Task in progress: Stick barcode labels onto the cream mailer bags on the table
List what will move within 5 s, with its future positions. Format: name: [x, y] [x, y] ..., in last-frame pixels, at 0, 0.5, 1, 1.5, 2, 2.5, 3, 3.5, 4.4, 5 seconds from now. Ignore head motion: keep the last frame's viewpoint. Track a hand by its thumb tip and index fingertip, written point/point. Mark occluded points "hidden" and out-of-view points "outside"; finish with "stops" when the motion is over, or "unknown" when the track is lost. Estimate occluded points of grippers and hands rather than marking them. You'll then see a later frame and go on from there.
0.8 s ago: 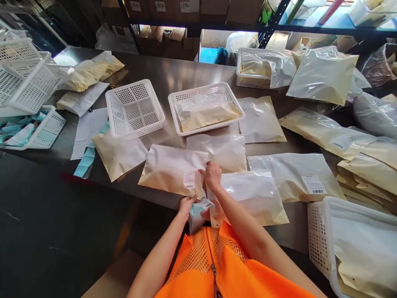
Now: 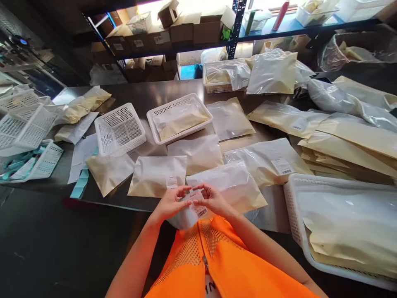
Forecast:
light blue label backing strip: [185, 215] [214, 222] [199, 221] [192, 216] [191, 210] [193, 210] [193, 208] [193, 206] [194, 209] [188, 195]
cream mailer bag: [231, 189] [231, 189] [231, 189] [231, 189] [220, 193] [219, 194] [220, 192] [218, 188] [213, 189] [216, 179]
white barcode label: [198, 207] [245, 206] [248, 193] [242, 198] [242, 202] [243, 203] [245, 201] [244, 201] [241, 202] [235, 201]
left hand: [192, 202]/[192, 191] [216, 198]/[203, 207] [203, 201]/[196, 210] [194, 197]/[187, 204] [188, 193]/[186, 198] [188, 194]/[187, 199] [188, 193]/[187, 197] [190, 192]/[188, 198] [191, 194]/[186, 197] [189, 176]/[187, 172]
right hand: [194, 202]/[194, 191] [251, 198]/[248, 201] [248, 189]/[253, 194] [256, 201]/[262, 196] [252, 188]/[252, 189] [244, 224]/[239, 218] [261, 176]/[258, 180] [252, 198]/[252, 203] [239, 211]/[236, 211] [235, 192]/[234, 180]

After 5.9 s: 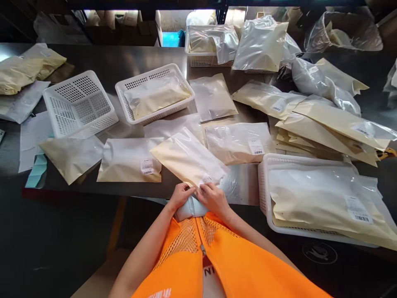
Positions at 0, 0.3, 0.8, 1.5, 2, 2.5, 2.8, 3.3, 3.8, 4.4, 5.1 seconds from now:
light blue label backing strip: [190, 209] [193, 209] [193, 209] [194, 208] [193, 207] [192, 208] [194, 206] [186, 212] [183, 211] stops
cream mailer bag: [189, 159] [190, 161] [190, 161] [192, 161] [192, 161] [193, 162] [190, 163] [185, 166] stops
white barcode label: [207, 180] [210, 181] [210, 180] [211, 181] [209, 184] [206, 188] [205, 190] [200, 191] [194, 192] stops
left hand: [196, 188]/[196, 191] [199, 190]/[197, 195] [199, 190]/[197, 194] [201, 190]/[199, 195] [198, 190]/[199, 191] [201, 187]/[201, 189] [198, 186]/[199, 184] [189, 180]/[192, 176] [184, 179]/[185, 184] [181, 180]/[178, 184] [185, 179]/[185, 178]
right hand: [199, 190]/[200, 190] [202, 190]/[203, 193] [204, 191]/[204, 194] [209, 190]/[208, 192] [204, 194]/[203, 189] [205, 193]/[203, 187] [206, 183]/[198, 183] [196, 184]/[187, 176] [191, 185]/[188, 187] [187, 186]/[185, 187] [195, 189]/[196, 188]

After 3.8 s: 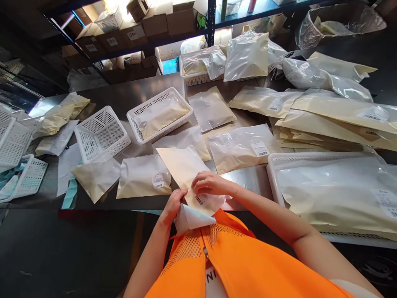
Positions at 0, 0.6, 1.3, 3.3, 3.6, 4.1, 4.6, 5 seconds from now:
light blue label backing strip: [191, 219] [190, 220] [190, 219] [188, 235] [182, 227] [167, 198] [167, 208] [159, 191]
cream mailer bag: [189, 175] [190, 176] [192, 177] [202, 189] [249, 145] [246, 135] stops
white barcode label: [201, 199] [200, 201] [202, 202] [203, 208] [240, 168] [249, 151] stops
white barcode label: hidden hidden hidden hidden hidden hidden [160, 182] [157, 168]
white barcode label: hidden hidden hidden hidden hidden hidden [164, 199] [150, 189]
left hand: [189, 188]/[191, 192] [187, 188]/[185, 194] [190, 187]/[191, 187] [191, 206]/[194, 206] [174, 196]/[176, 212] [156, 182]/[161, 192] [161, 177]/[163, 172] [159, 163]/[160, 157]
right hand: [196, 193]/[194, 195] [192, 194]/[191, 196] [200, 196]/[201, 196] [213, 166]/[212, 173] [253, 129]/[262, 123] [172, 185]/[171, 178] unknown

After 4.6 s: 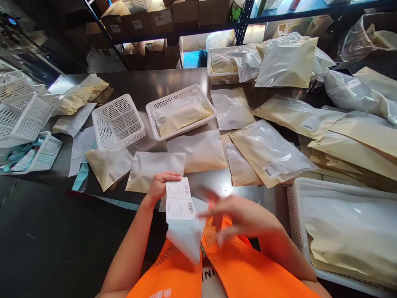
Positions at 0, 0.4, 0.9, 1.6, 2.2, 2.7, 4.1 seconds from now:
light blue label backing strip: [183, 219] [177, 201] [178, 206] [194, 192] [175, 211] [175, 207] [181, 209]
white barcode label: [178, 190] [178, 175] [179, 193] [189, 188] [216, 162] [212, 159] [212, 160]
white barcode label: [181, 209] [169, 197] [180, 214] [181, 207] [181, 203] [180, 199] [188, 200]
left hand: [180, 184]/[181, 179] [180, 170]/[181, 162] [178, 181]/[180, 182] [195, 170]/[198, 173] [176, 195]/[167, 205] [175, 191]/[166, 201] [183, 193]/[177, 201]

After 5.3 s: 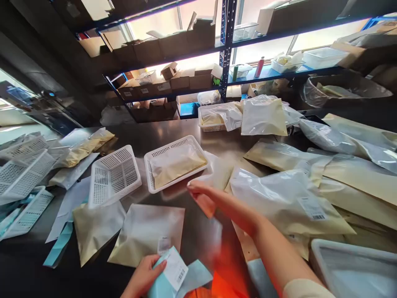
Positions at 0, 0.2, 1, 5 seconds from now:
light blue label backing strip: [174, 277] [172, 283] [177, 288] [190, 225]
cream mailer bag: [198, 196] [192, 206] [270, 174] [270, 174]
shallow white plastic basket: [176, 163] [176, 163] [176, 163] [184, 178]
cream mailer bag: [177, 166] [177, 166] [177, 166] [189, 198]
white barcode label: [175, 269] [178, 264] [192, 258] [281, 183]
left hand: [168, 260]/[162, 273] [168, 257]/[165, 269] [176, 256]/[165, 269] [167, 209]/[171, 216]

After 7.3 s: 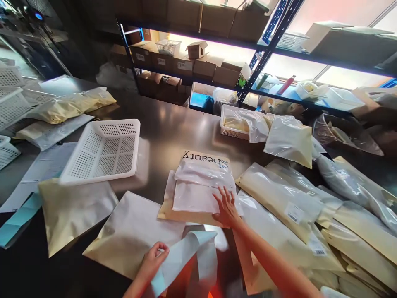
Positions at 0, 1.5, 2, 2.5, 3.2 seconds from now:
light blue label backing strip: [186, 255] hidden [202, 266] [207, 265] outside
cream mailer bag with beauty logo: [205, 169] [204, 159] [203, 158] [206, 163] [217, 206]
cream mailer bag: [200, 201] hidden [189, 203] [191, 208] [191, 208]
right hand: [215, 211]/[212, 194] [209, 174]/[206, 171] [205, 171]/[200, 168] [213, 146]/[211, 147] outside/[189, 296]

